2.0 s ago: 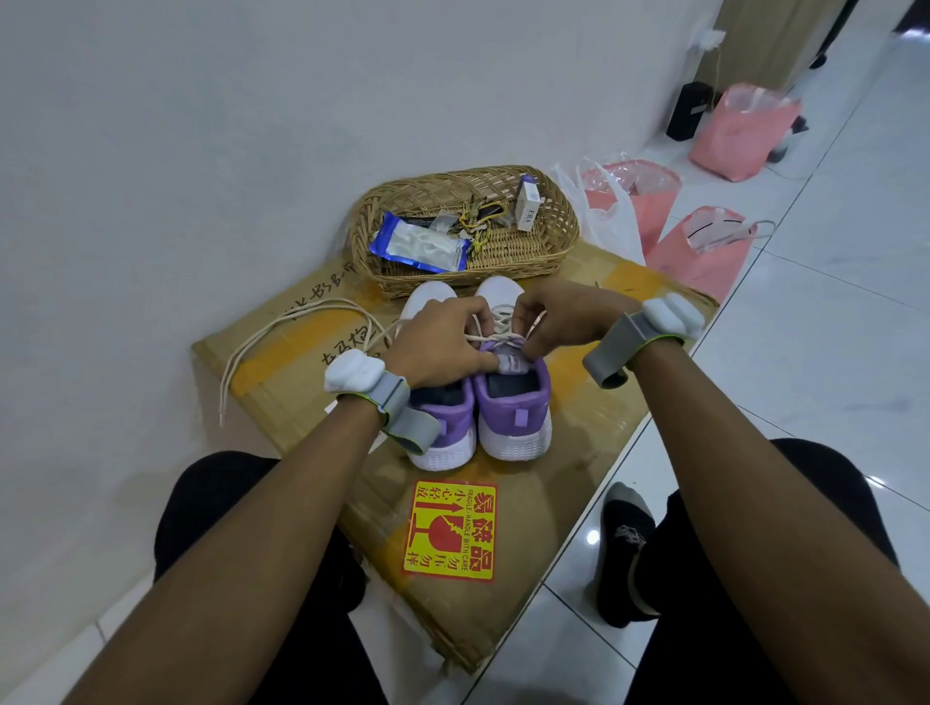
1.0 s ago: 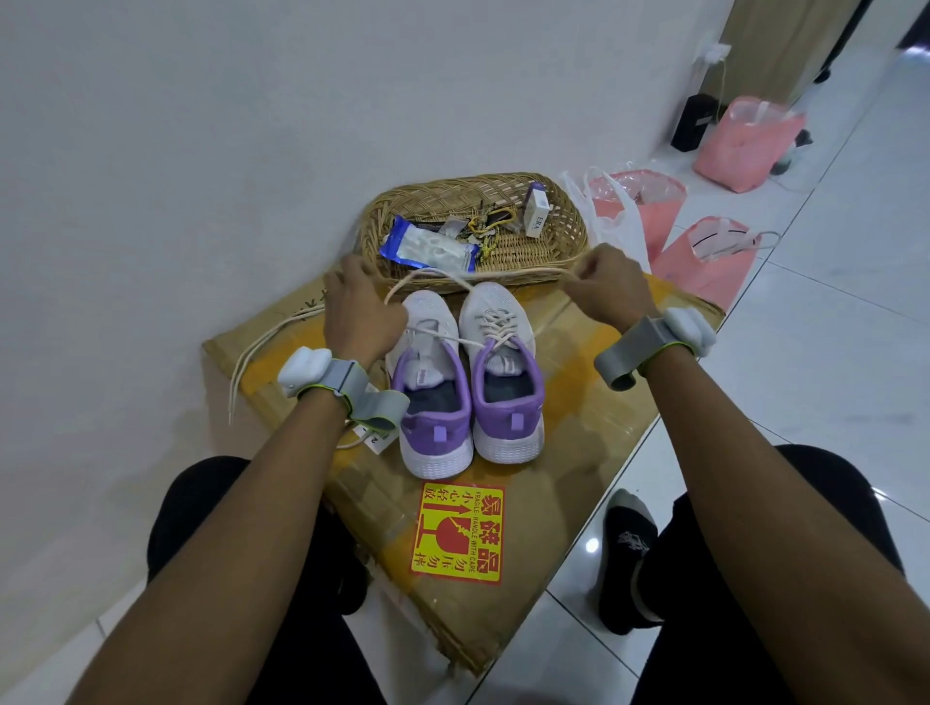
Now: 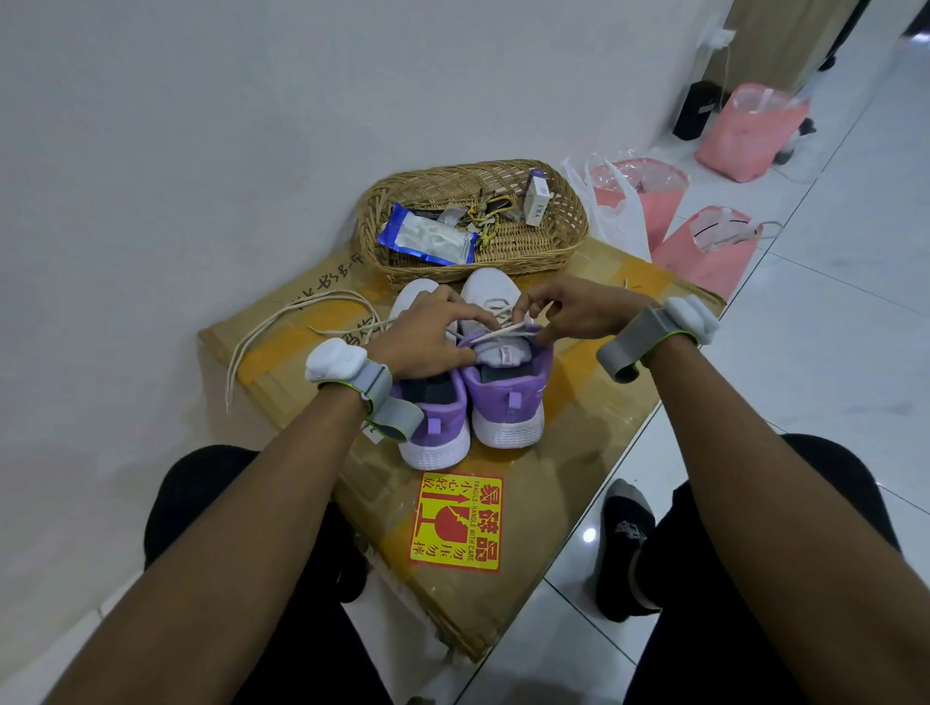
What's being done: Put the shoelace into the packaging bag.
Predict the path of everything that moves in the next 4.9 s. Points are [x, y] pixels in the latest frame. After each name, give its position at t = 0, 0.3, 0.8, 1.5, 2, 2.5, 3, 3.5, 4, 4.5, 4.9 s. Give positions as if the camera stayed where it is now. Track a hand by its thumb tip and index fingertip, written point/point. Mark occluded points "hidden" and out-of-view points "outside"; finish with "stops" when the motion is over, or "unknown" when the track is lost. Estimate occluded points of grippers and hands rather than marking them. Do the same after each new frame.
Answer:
left hand: [476, 354]/[500, 324] [473, 354]/[473, 329] [461, 297]/[458, 307] [435, 297]/[436, 289] [435, 303]/[434, 311] [388, 301]/[381, 303] [476, 341]/[489, 308] [463, 345]/[463, 324] [461, 301]/[460, 311] [435, 302]/[437, 289] [439, 304]/[439, 312]
right hand: [532, 342]/[514, 326] [534, 346]/[554, 320] [535, 281]/[540, 310] [540, 284]/[547, 278] [574, 284]/[588, 285] [584, 290]/[590, 287] [524, 330]/[512, 304] [544, 330]/[548, 317] [549, 277]/[556, 297] [544, 271]/[550, 272] [568, 300]/[573, 301]

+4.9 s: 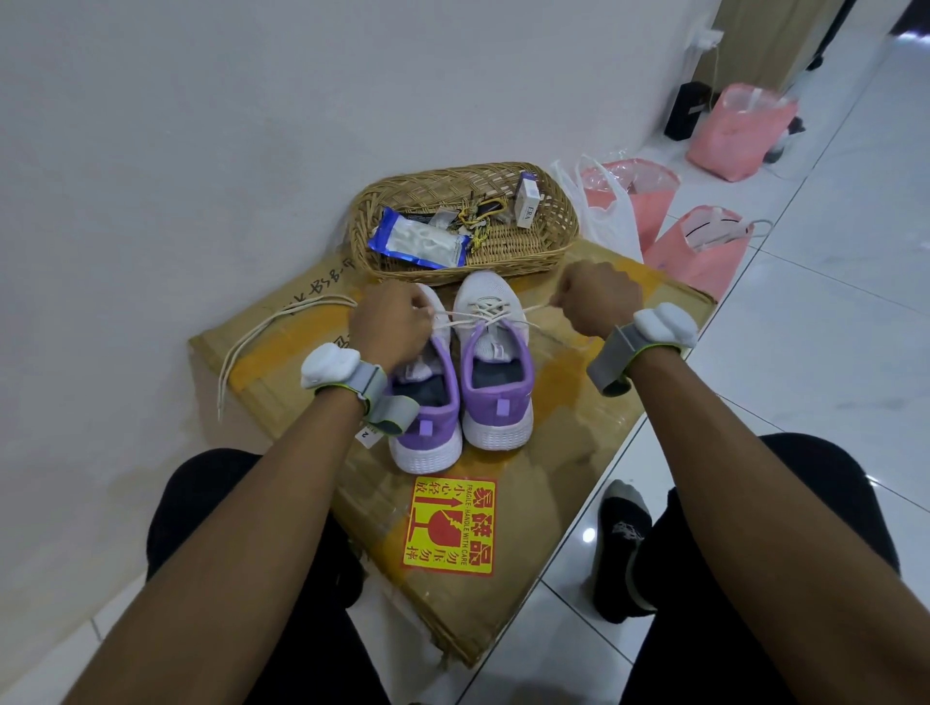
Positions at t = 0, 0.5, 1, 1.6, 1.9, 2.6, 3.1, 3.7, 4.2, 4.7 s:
left hand: [431, 308]/[431, 316] [469, 318]/[470, 316] [372, 290]/[367, 300] [479, 336]/[483, 303] [457, 331]/[485, 310] [448, 285]/[448, 292] [441, 299]/[443, 276] [465, 305]/[465, 312] [456, 300]/[463, 278] [399, 297]/[406, 290]
right hand: [560, 302]/[565, 303] [511, 315]/[512, 314] [548, 286]/[559, 287] [504, 328]/[494, 312] [527, 327]/[511, 313] [534, 263]/[537, 291] [547, 286]/[540, 271] [509, 305]/[504, 304] [515, 302]/[503, 286] [567, 290]/[563, 267]

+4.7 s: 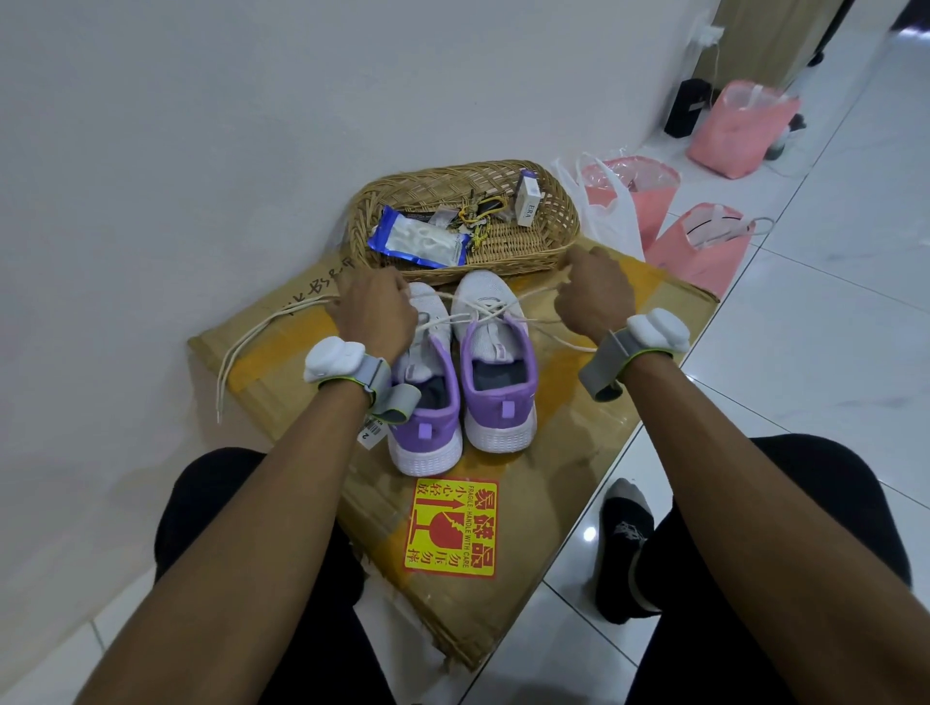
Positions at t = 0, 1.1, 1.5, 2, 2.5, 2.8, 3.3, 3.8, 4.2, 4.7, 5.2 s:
left hand: [398, 297]/[405, 290] [479, 334]/[481, 303] [457, 337]/[482, 305] [474, 305]/[460, 309] [412, 288]/[409, 310] [451, 303]/[461, 287] [394, 306]/[388, 298] [438, 292]/[437, 300] [461, 308]/[461, 290] [475, 305]/[467, 312] [387, 281]/[381, 285]
right hand: [568, 289]/[564, 266] [505, 314]/[506, 301] [517, 318]/[501, 305] [506, 288]/[522, 299] [569, 275]/[568, 296] [525, 296]/[507, 276] [581, 293]/[585, 279] [552, 284]/[549, 281] [499, 306]/[494, 304] [501, 293]/[500, 291] [573, 281]/[578, 272]

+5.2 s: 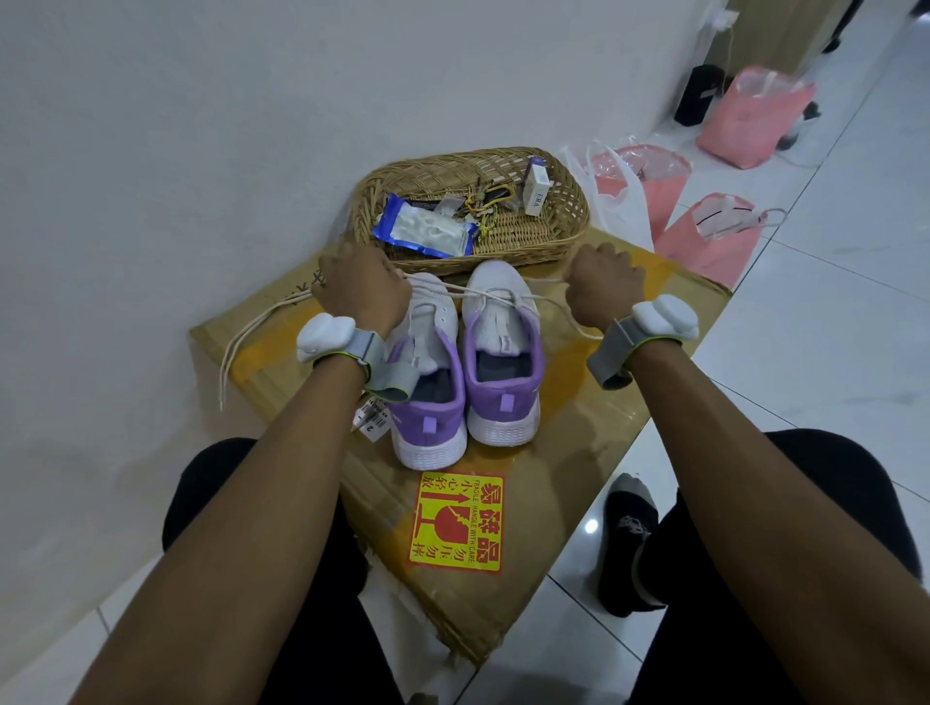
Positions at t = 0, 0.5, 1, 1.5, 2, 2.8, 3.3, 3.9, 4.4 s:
cream shoelace: [494, 295] [501, 292] [494, 293] [501, 292] [499, 295] [519, 289] [531, 285] [542, 286] [546, 280]
left hand: [392, 270]/[386, 275] [484, 289]/[489, 280] [413, 272]/[416, 268] [492, 316]/[480, 303] [480, 310]/[471, 301] stops
right hand: [582, 272]/[588, 263] [546, 298]/[528, 291] [522, 257]/[547, 294] [520, 294]/[533, 303] [523, 276]/[541, 270] [578, 265]/[575, 263] [577, 266]/[578, 262] [549, 283]/[545, 261] [532, 284]/[538, 262]

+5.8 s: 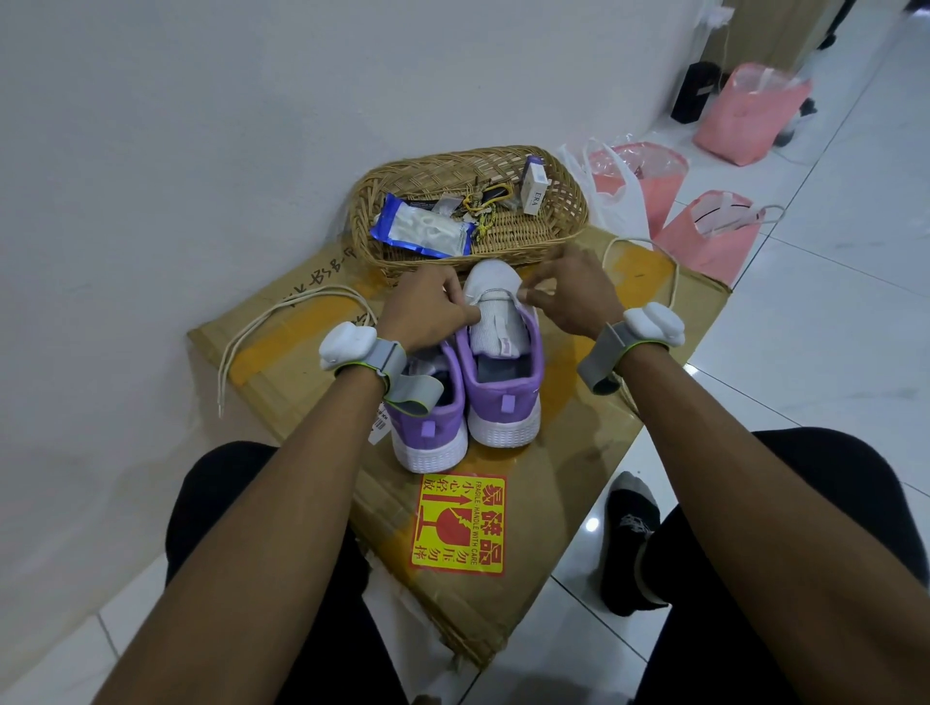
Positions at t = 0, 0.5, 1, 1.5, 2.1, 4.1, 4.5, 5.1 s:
cream shoelace: [607, 250] [636, 245] [604, 247] [603, 245] [600, 248] [276, 158] [318, 288] [340, 304]
cream shoelace: [295, 298] [295, 298] [295, 298] [295, 298] [295, 298] [295, 298] [295, 298] [314, 296]
left hand: [474, 314]/[460, 311] [471, 315]/[458, 313] [457, 262]/[460, 264] [472, 257]/[461, 231] [466, 257]/[463, 253] [139, 178]/[139, 217] [243, 311]/[232, 325] [289, 317]/[296, 315]
right hand: [521, 291]/[524, 284] [597, 238]/[598, 232] [510, 253]/[507, 256] [501, 246]/[502, 223] [491, 247]/[489, 250] [204, 36]/[212, 84] [335, 296]/[327, 300] [357, 296]/[355, 296]

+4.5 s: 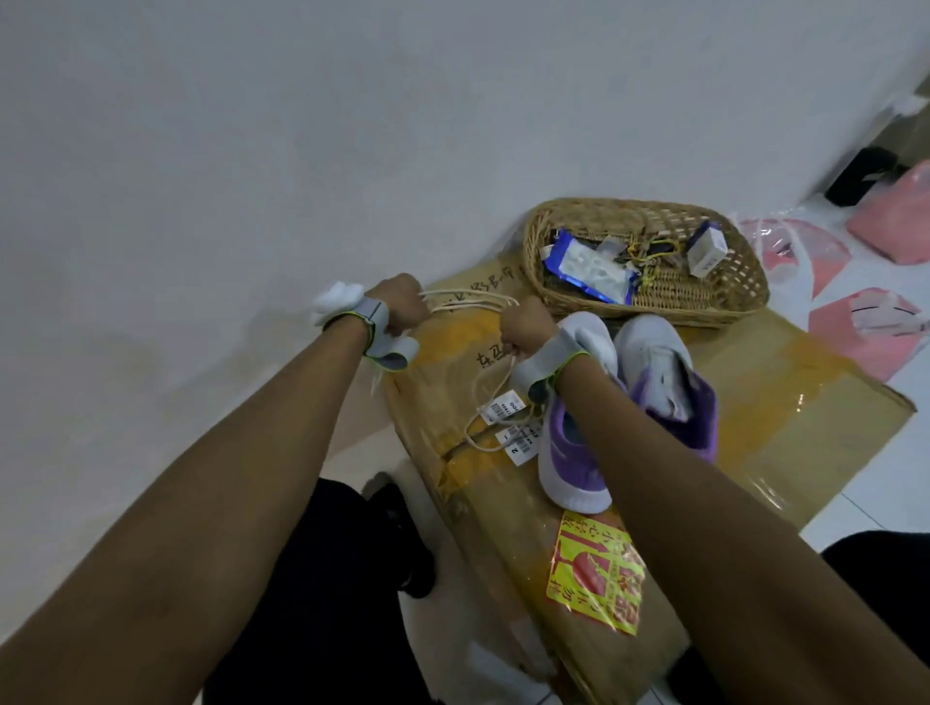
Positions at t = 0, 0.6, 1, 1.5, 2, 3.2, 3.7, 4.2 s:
cream shoelace: [491, 301] [504, 320] [517, 363] [501, 375] stops
cream shoelace: [462, 307] [487, 308] [481, 311] [533, 337] stops
blue-edged packaging bag: [593, 269] [593, 269] [593, 269] [584, 264] [582, 256] [648, 201] [675, 172] [659, 171]
left hand: [419, 305]/[410, 316] [460, 321]/[464, 320] [490, 419]/[496, 425] [536, 253]/[537, 263] [565, 234]/[542, 237] [643, 163]/[620, 168] [660, 241]/[691, 189] [673, 131]/[639, 146]
right hand: [510, 313]/[510, 318] [531, 319]/[523, 316] [529, 347]/[513, 347] [612, 249]/[601, 244] [611, 258]/[617, 247] [719, 184]/[714, 210] [757, 118]/[749, 156] [765, 195]/[756, 207]

